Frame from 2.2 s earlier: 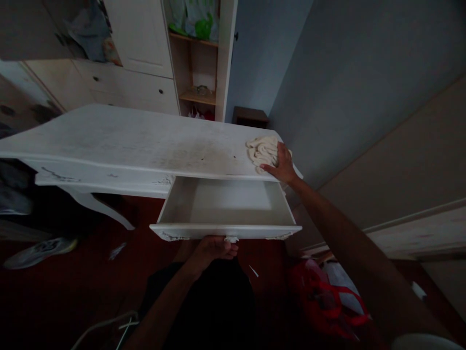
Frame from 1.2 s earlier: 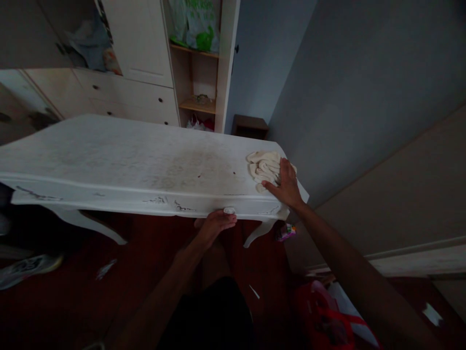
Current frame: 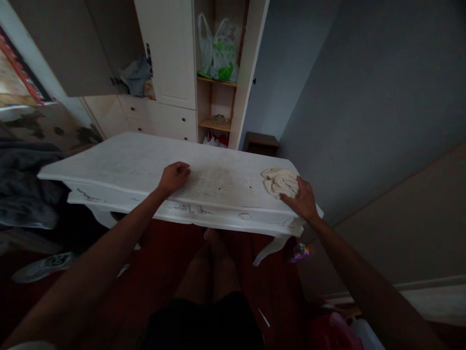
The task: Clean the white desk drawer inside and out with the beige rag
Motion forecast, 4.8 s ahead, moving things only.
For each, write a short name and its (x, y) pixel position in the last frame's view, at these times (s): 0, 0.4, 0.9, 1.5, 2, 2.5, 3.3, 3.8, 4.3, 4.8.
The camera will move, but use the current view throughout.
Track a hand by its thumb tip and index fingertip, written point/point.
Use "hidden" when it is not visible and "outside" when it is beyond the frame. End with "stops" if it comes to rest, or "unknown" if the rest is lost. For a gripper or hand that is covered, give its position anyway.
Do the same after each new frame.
beige rag: (280, 183) (298, 207) (282, 225) (246, 226) (199, 217) (219, 222) (268, 230) (312, 209) (245, 176) (249, 177)
right hand: (279, 195)/(295, 176) (292, 220)/(309, 206) (280, 231)/(298, 222) (241, 228)/(254, 222) (192, 222)/(208, 209) (220, 230)/(210, 215) (283, 241)/(275, 221) (327, 220)/(329, 194) (253, 187)/(255, 165) (252, 193)/(267, 166)

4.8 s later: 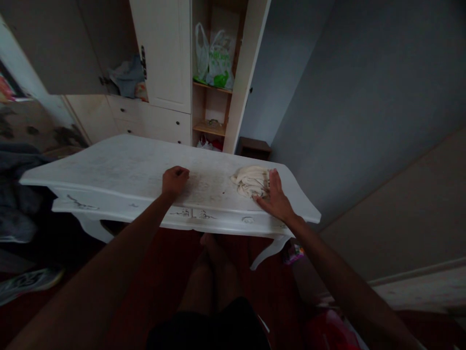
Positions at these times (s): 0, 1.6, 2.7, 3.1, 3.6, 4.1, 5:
white desk drawer: (246, 221) (246, 221) (248, 224) (251, 234) (251, 248) (248, 258) (244, 266)
right hand: (256, 196)/(270, 171) (263, 221)/(256, 227) (247, 225)/(245, 232) (251, 242)/(248, 252) (255, 267)/(249, 281) (251, 301)/(242, 318) (247, 318)/(234, 334)

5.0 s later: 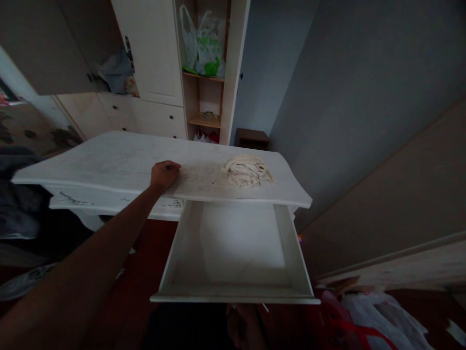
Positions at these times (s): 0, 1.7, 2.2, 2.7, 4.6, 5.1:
white desk drawer: (235, 252) hidden (244, 259) (248, 261) (243, 259) (240, 259)
beige rag: (246, 172) (252, 200) (238, 230) (221, 265) hidden (243, 211)
left hand: (177, 170)/(180, 168) (245, 216)/(249, 191) unknown

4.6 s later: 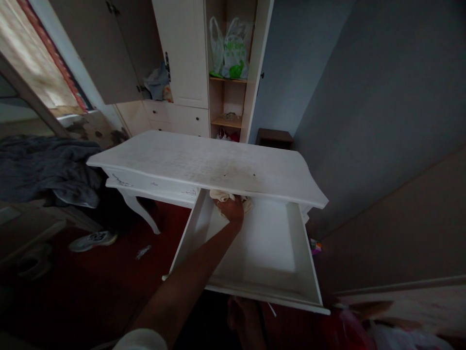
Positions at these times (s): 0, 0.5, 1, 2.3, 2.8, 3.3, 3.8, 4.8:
white desk drawer: (248, 249) (245, 249) hidden (236, 244) (234, 246) (232, 243) (234, 240) (246, 242)
beige rag: hidden (253, 205) (276, 210) (285, 213) (290, 222) (292, 262) (286, 284) (210, 270)

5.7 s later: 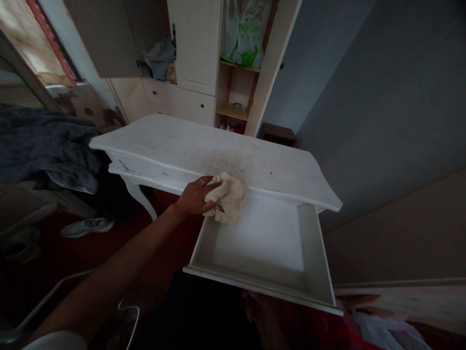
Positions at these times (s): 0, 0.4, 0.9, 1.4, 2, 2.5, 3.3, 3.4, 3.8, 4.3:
white desk drawer: (262, 249) (263, 249) (264, 249) (264, 249) (263, 246) (259, 244) (251, 243) (251, 242) (252, 237) (252, 238)
beige rag: (226, 197) (232, 225) (232, 202) (235, 205) (243, 205) (262, 207) (281, 213) (280, 217) (287, 245) (292, 264)
left hand: (215, 200)/(221, 184) (232, 239)/(239, 224) (240, 205)/(242, 201) (237, 210)/(242, 197) (252, 209)/(256, 198) (281, 209)/(279, 205) (293, 223)/(298, 222) (291, 230)/(297, 231) (304, 276)/(305, 266) (314, 292)/(320, 290)
right hand: (254, 289)/(246, 292) (253, 288)/(246, 292) (253, 289)/(246, 293) (254, 290)/(246, 293) (253, 288)/(247, 293) (249, 286)/(241, 292) (242, 285)/(236, 281) (243, 284)/(235, 289) (252, 288)/(242, 292) (253, 287)/(243, 295)

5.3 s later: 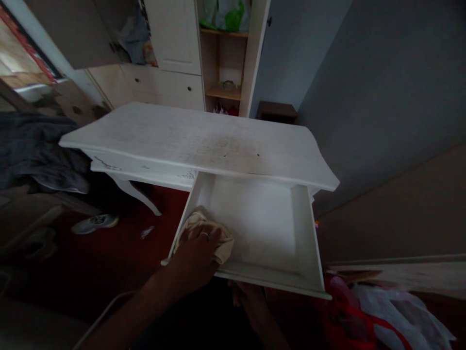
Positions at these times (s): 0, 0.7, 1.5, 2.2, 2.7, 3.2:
white desk drawer: (249, 234) (255, 240) hidden hidden (258, 236) (258, 239)
beige rag: (208, 236) (217, 229) (220, 212) (221, 216) (221, 239) (226, 245)
left hand: (214, 257)/(223, 231) (224, 218)/(225, 204) (229, 194)/(229, 181) (231, 195)/(225, 190) (227, 222)/(218, 214) (225, 259)/(220, 225)

